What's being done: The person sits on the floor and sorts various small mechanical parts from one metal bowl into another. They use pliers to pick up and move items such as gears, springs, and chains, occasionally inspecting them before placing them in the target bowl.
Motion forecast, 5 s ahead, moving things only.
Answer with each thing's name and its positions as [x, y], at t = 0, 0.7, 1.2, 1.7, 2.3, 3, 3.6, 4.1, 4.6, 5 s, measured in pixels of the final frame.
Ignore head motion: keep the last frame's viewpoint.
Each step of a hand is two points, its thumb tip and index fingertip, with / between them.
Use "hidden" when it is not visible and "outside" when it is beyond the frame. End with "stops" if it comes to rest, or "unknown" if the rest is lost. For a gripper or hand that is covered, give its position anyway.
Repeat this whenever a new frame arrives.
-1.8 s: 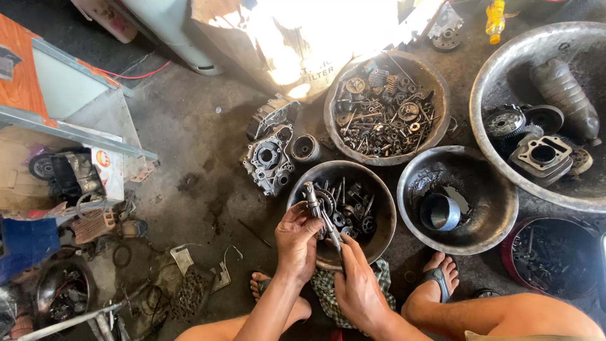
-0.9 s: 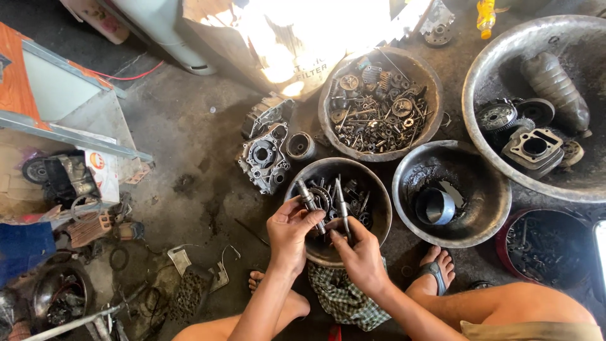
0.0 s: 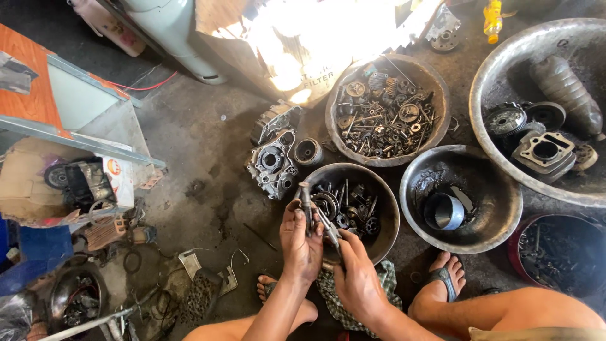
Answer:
steel transmission shaft: [306, 205] [328, 216] [329, 232] [313, 212] [315, 213] [316, 208] [315, 207] [316, 202] stops
black-handled circlip pliers: [330, 230] [355, 184] [342, 185] [338, 222] [333, 235] [332, 232] [331, 230] [330, 224] stops
left hand: [301, 213]/[299, 201] [329, 220]/[332, 209] [303, 219]/[320, 216] [302, 210]/[302, 205] [299, 209]/[307, 205] [308, 207]/[307, 203] [305, 206]/[305, 202] [310, 202]/[307, 200] [311, 198]/[309, 195] [302, 192]/[310, 192]
right hand: [340, 268]/[333, 241] [342, 211]/[343, 210] [333, 209]/[333, 218] [345, 258]/[338, 246] [343, 277]/[335, 248] [343, 268]/[334, 262] [347, 266]/[332, 253] [340, 258]/[338, 253] [335, 251]/[335, 251] [335, 249]/[335, 251]

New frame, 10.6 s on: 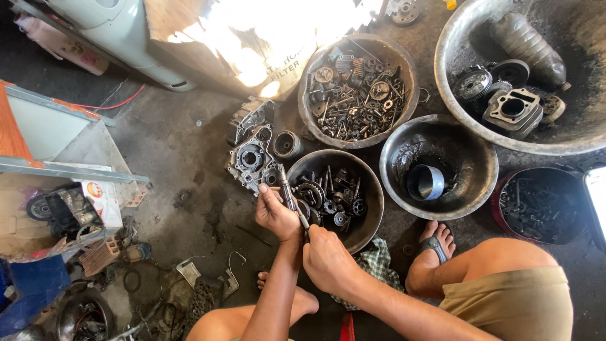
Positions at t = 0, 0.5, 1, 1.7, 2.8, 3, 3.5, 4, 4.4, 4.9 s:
steel transmission shaft: [286, 189] [298, 189] [317, 184] [321, 181] hidden hidden [337, 178] [335, 193] stops
black-handled circlip pliers: [303, 219] [309, 216] [330, 201] [337, 209] [341, 210] [351, 210] [374, 143] [367, 150] [364, 156] [362, 156]
left hand: [261, 188]/[282, 202] [271, 185]/[294, 195] [312, 182]/[325, 195] [319, 175]/[334, 194] [327, 174]/[333, 186] [337, 183]/[332, 188] [342, 164]/[340, 170] [334, 181]/[334, 186] [331, 191]/[332, 189] [332, 190]/[332, 191]
right hand: [312, 247]/[313, 250] [315, 244]/[312, 248] [330, 223]/[328, 226] [334, 225]/[331, 229] [339, 224]/[338, 230] [355, 225]/[354, 229] [352, 162]/[360, 162] [348, 183]/[364, 179] [347, 192]/[363, 191] [350, 192]/[369, 193]

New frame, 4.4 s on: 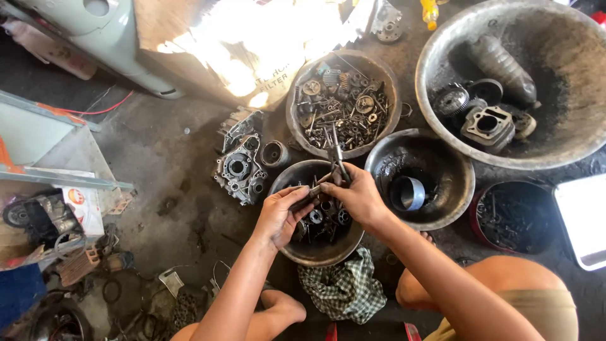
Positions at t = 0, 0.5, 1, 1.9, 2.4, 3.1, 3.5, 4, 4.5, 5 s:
steel transmission shaft: [311, 193] [309, 193] [309, 191] [308, 189] [310, 187] [313, 186] [315, 185] [316, 179] [312, 179] [286, 200]
black-handled circlip pliers: [335, 154] [333, 155] [334, 155] [336, 151] [340, 150] [348, 145] [350, 144] [359, 140] [352, 142] [314, 184]
left hand: [305, 189]/[306, 187] [305, 187]/[305, 190] [302, 188]/[301, 181] [298, 188]/[295, 180] [304, 191]/[298, 177] [302, 192]/[301, 186] [302, 192]/[301, 186] [292, 192]/[292, 185] [290, 185]/[292, 179] [272, 176]/[278, 168]
right hand: [319, 190]/[335, 188] [322, 190]/[340, 191] [320, 191]/[344, 194] [317, 189]/[343, 193] [315, 184]/[343, 189] [317, 173]/[346, 183] [315, 171]/[343, 182] [320, 164]/[346, 174] [332, 170]/[355, 177] [310, 226]/[329, 220]

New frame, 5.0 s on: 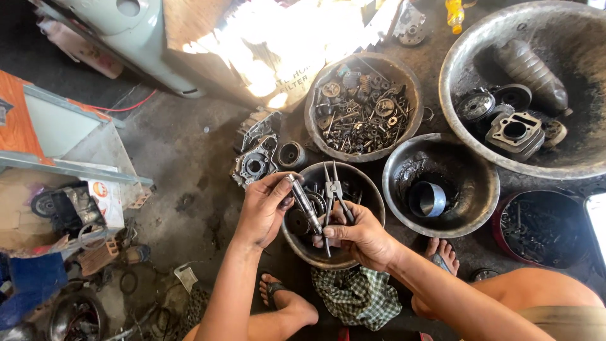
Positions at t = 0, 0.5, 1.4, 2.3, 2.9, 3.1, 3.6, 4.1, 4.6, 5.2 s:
steel transmission shaft: [305, 204] [305, 204] [306, 201] [346, 186] [347, 188] [346, 188] [345, 192] [347, 192] [346, 193] [344, 185]
black-handled circlip pliers: [333, 189] [337, 188] [344, 186] [389, 136] [378, 139] [374, 141] [370, 143] [369, 143] [370, 142] [378, 140]
left hand: [292, 179]/[299, 172] [290, 181]/[299, 171] [289, 180]/[300, 170] [338, 216]/[331, 199] [343, 224]/[331, 204] [344, 224]/[330, 201] [344, 230]/[336, 203] [346, 232]/[336, 204] [345, 227]/[336, 201] [328, 205]/[327, 191]
right hand: [328, 231]/[348, 226] [322, 230]/[345, 224] [322, 229]/[347, 224] [360, 164]/[376, 162] [352, 173]/[366, 171] [350, 177]/[365, 173] [346, 178]/[362, 175] [344, 177]/[361, 175] [345, 177]/[362, 174] [350, 174]/[367, 172]

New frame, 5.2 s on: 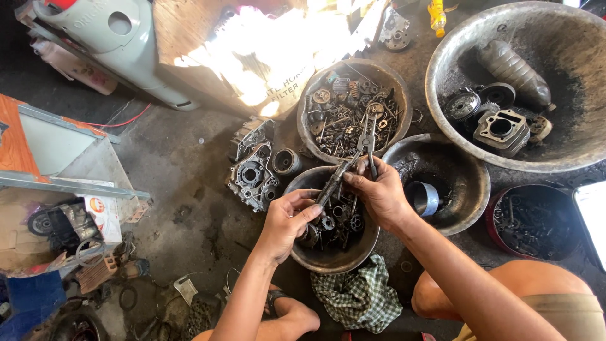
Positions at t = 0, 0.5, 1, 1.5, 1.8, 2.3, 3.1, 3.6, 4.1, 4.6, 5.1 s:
steel transmission shaft: [330, 187] [327, 184] [322, 184] [320, 185] [332, 187] [476, 134] [480, 109] [480, 109] [480, 109] [480, 109] hidden
black-handled circlip pliers: [366, 141] [365, 143] [364, 146] [364, 148] [368, 152] [465, 140] [302, 203] [341, 193] [336, 183] [391, 116] [403, 145]
left hand: [321, 208]/[320, 194] [318, 208]/[311, 195] [309, 201]/[303, 193] [311, 201]/[307, 190] [317, 206]/[314, 195] [309, 196]/[313, 198] [259, 182]/[305, 172] [276, 179]/[285, 175] [275, 177]/[285, 173] [273, 157]/[284, 156] [317, 151]/[317, 148]
right hand: [341, 175]/[358, 173] [340, 178]/[357, 176] [338, 177]/[354, 174] [340, 180]/[358, 178] [341, 173]/[355, 178] [439, 140]/[448, 148] [304, 226]/[316, 222] [353, 216]/[355, 213] [340, 200]/[344, 203] [375, 143]/[379, 150] [401, 166]/[415, 174]

